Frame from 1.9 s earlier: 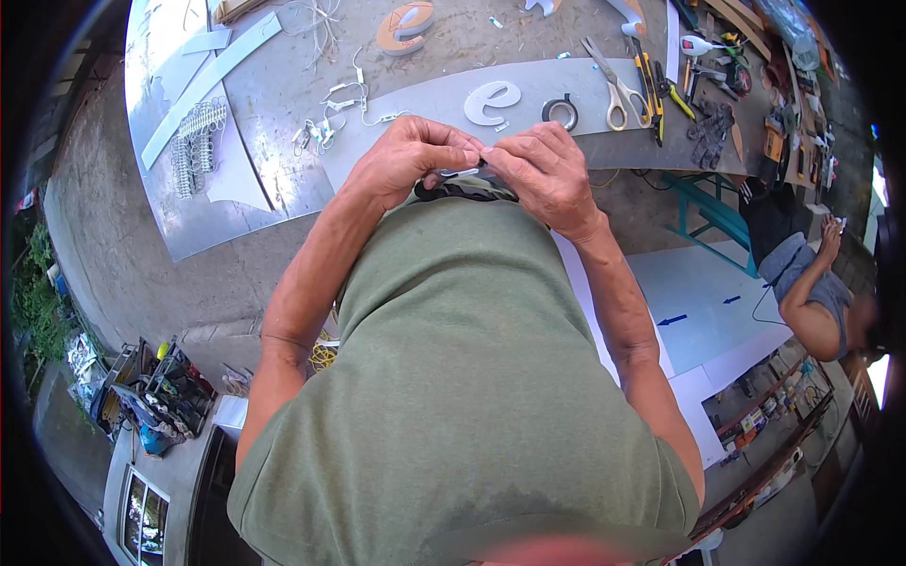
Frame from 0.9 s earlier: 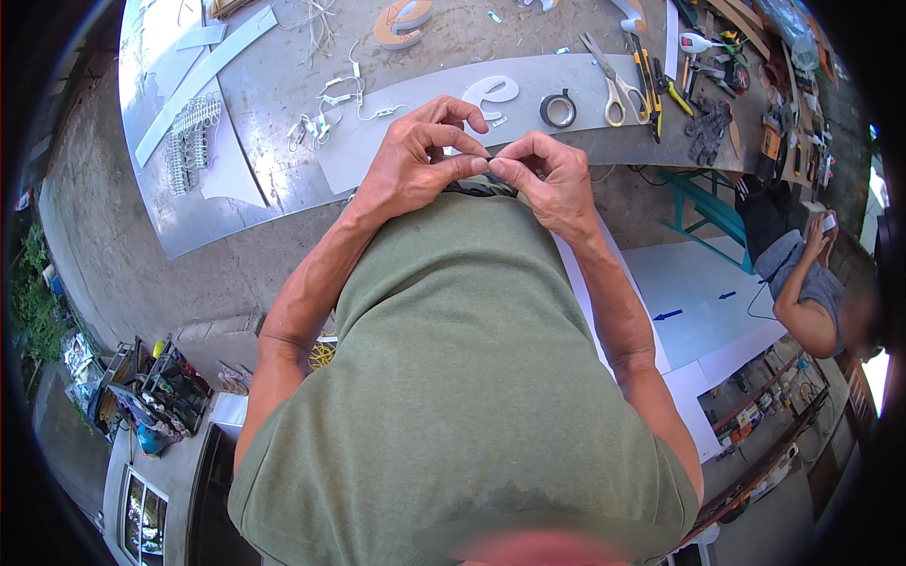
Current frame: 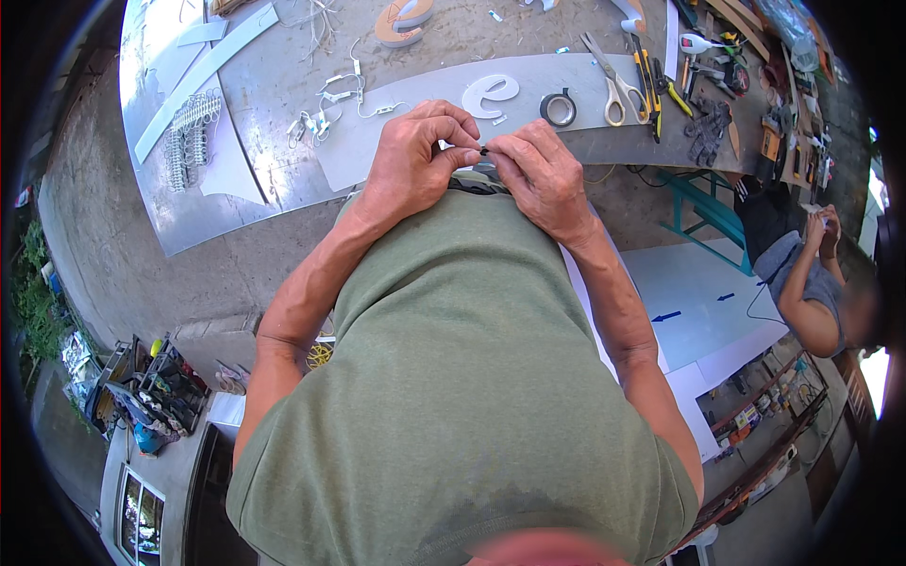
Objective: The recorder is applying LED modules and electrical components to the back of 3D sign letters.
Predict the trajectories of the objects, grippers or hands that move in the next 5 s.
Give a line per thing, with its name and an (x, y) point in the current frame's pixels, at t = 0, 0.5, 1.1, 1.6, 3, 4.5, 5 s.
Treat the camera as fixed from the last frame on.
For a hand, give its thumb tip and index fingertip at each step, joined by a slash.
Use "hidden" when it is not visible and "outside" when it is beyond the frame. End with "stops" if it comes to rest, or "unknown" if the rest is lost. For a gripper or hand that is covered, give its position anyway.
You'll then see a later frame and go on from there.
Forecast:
white wired LED module string: (478, 151) (481, 148) (491, 148) (487, 149) (465, 149) (441, 90) (437, 102)
left hand: (476, 156)/(475, 148) (474, 154)/(482, 136) (474, 155)/(494, 143) (473, 154)/(476, 143) (464, 151)/(463, 141) (389, 82)/(396, 88) (395, 84)/(406, 92)
right hand: (495, 159)/(498, 146) (493, 159)/(502, 149) (500, 157)/(511, 148) (498, 161)/(501, 135) (474, 148)/(477, 138) (484, 91)/(484, 89) (462, 95)/(463, 80)

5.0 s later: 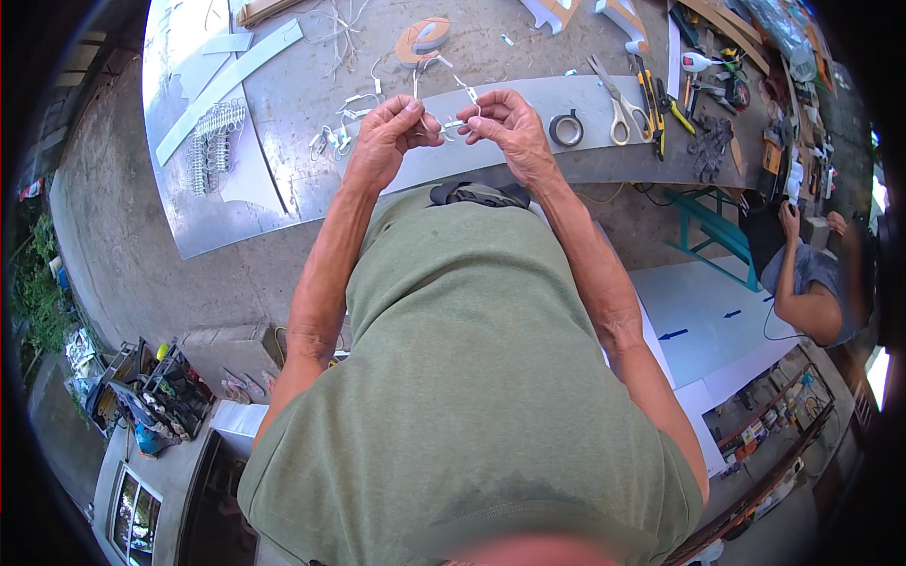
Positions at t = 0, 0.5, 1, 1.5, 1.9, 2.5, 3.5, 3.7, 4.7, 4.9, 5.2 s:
white wired LED module string: (453, 122) (451, 133) (435, 104) (444, 106) (454, 112) (503, 121) (509, 114) (509, 115) (506, 124) stops
flat white letter e: (502, 111) (502, 111) (502, 111) (502, 111) (502, 111) (502, 111) (512, 116) (512, 119) (500, 130) stops
left hand: (414, 104)/(425, 112) (388, 93)/(401, 99) (418, 87)/(428, 97) (440, 98)/(444, 102) (440, 88)/(447, 91) (482, 136)/(488, 126) (484, 138)/(508, 96) (498, 142)/(510, 100) (480, 122)/(511, 104) (482, 127)/(511, 107) (485, 134)/(502, 109)
right hand: (476, 116)/(477, 102) (486, 119)/(481, 106) (455, 145)/(459, 127) (470, 149)/(462, 154) (493, 166)/(492, 164) (520, 136)/(519, 126) (522, 131)/(530, 110) (517, 119)/(521, 105) (521, 125)/(523, 122) stops

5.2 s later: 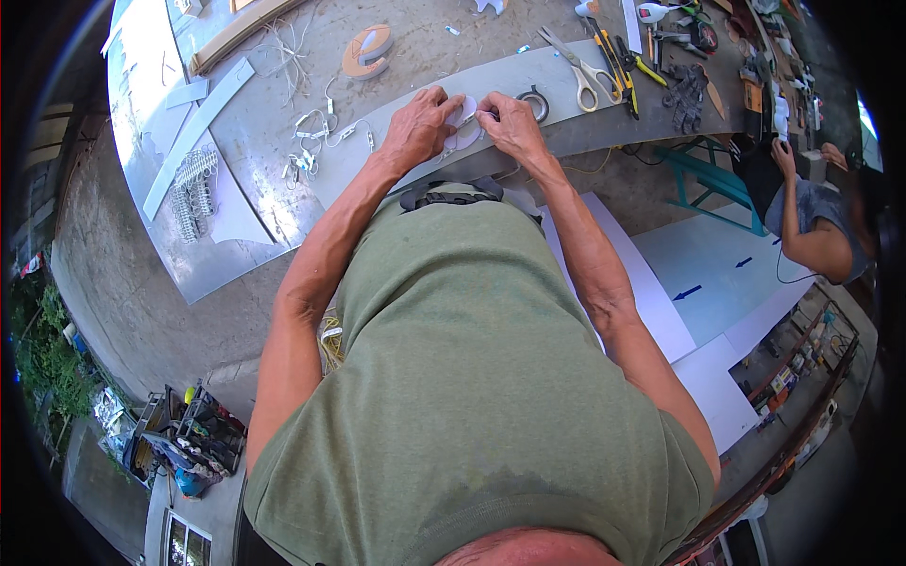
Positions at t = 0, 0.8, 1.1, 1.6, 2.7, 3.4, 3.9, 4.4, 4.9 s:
left hand: (451, 129)/(463, 100) (461, 103)/(477, 95) (441, 111)/(449, 102) (439, 108)/(447, 100) (448, 109)/(446, 100) (449, 110)/(445, 101) (457, 107)/(447, 102) (449, 115)/(449, 108) (453, 122)/(456, 113)
right hand: (479, 114)/(481, 110) (473, 122)/(471, 129) (475, 113)/(477, 120) (465, 126)/(464, 136) (466, 118)/(468, 131) (458, 121)/(468, 131) (472, 116)/(480, 119) (461, 120)/(468, 108) (461, 125)/(461, 119)

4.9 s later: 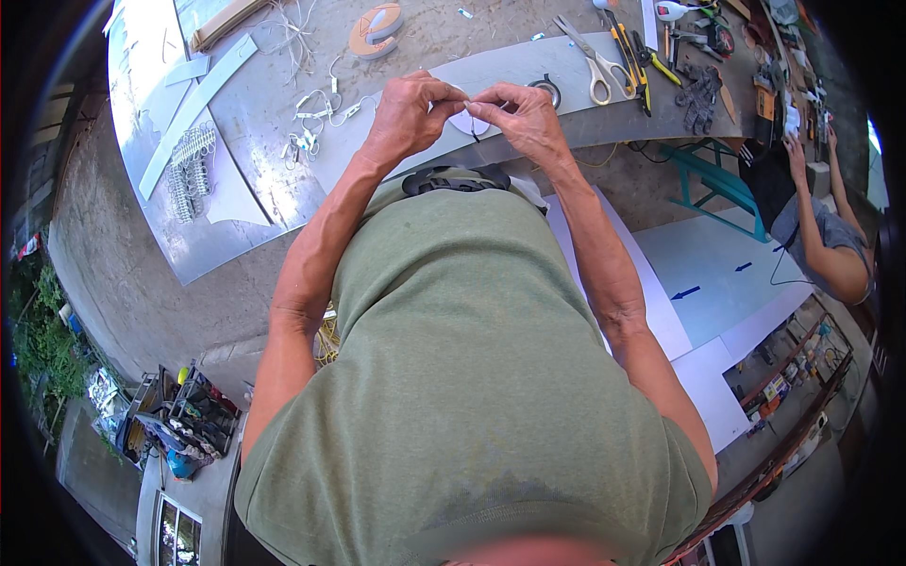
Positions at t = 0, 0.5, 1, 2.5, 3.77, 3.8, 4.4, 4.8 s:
left hand: (462, 106)/(466, 97) (441, 89)/(442, 84) (453, 91)/(453, 87) (439, 98)/(452, 80) (458, 95)/(457, 87) stops
right hand: (470, 110)/(470, 104) (526, 71)/(531, 65) (471, 114)/(473, 112) (472, 110)/(471, 114) (472, 112)/(471, 118) stops

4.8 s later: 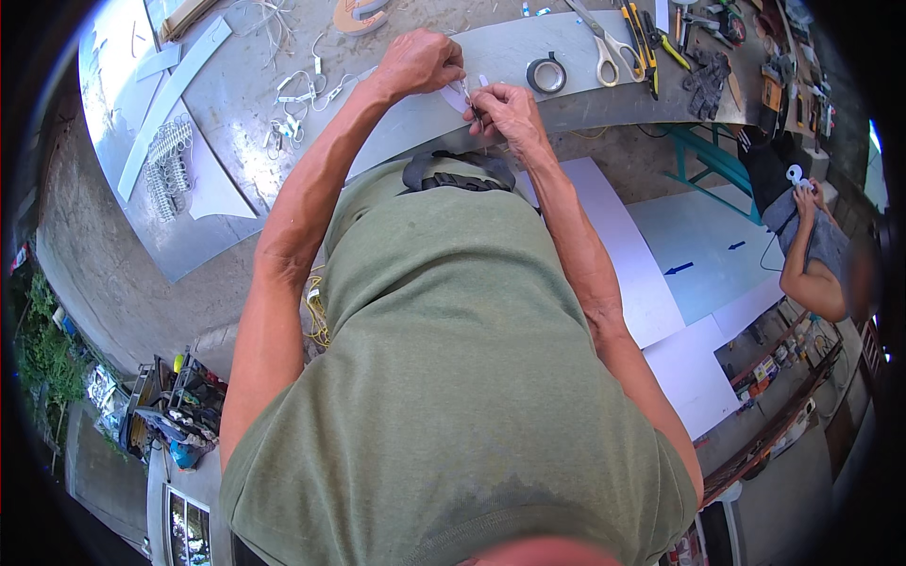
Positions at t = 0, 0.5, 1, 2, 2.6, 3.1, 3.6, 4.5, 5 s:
right hand: (472, 95)/(467, 101) (473, 96)/(466, 102) (472, 93)/(467, 102) (475, 91)/(469, 102) (468, 88)/(467, 98) (463, 86)/(466, 93) (463, 85)/(467, 94) (464, 81)/(467, 95) (461, 76)/(469, 92)

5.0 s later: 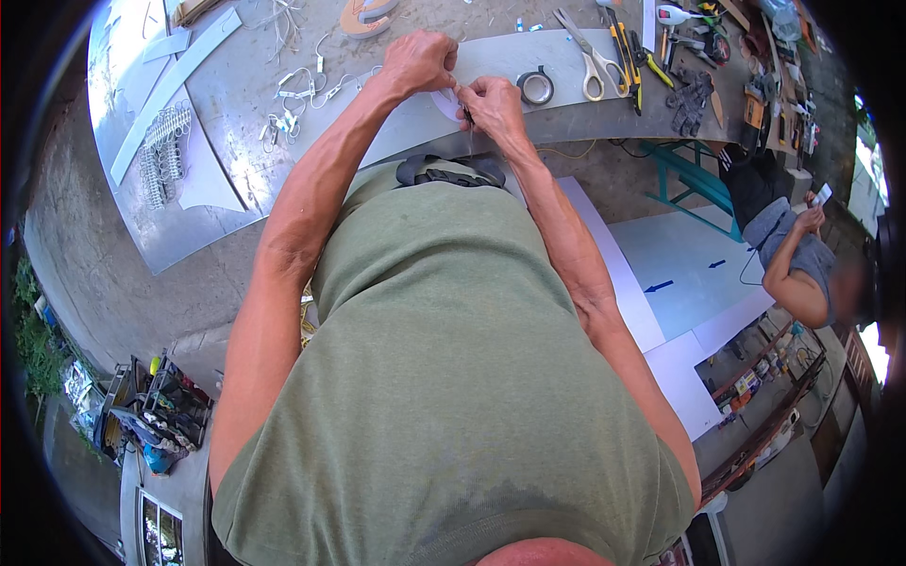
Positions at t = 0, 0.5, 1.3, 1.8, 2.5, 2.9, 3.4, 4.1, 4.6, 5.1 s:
white wired LED module string: (456, 92) (469, 93) (462, 75) (459, 75) (451, 93) (451, 97) (452, 99) (451, 68) (441, 60) (445, 54)
flat white letter e: (447, 105) (447, 105) (467, 86) (465, 84) (470, 84) (470, 84) (470, 84) (461, 73) (444, 68) (449, 63)
left hand: (448, 84)/(445, 64) (449, 77)/(446, 61) (434, 90)/(423, 72) (426, 90)/(417, 86) (445, 106)/(439, 108) (439, 118)/(437, 119) (440, 121)/(437, 122) (415, 88)/(412, 85) (416, 63)/(408, 60) (426, 61)/(415, 60)
right hand: (455, 85)/(461, 101) (488, 101)/(488, 91) (498, 80)/(494, 65) (481, 88)/(483, 69) (452, 97)/(447, 100) (450, 107)/(447, 111) (449, 109)/(446, 113) (512, 51)/(514, 39) (464, 91)/(468, 74) (462, 63)/(468, 47)

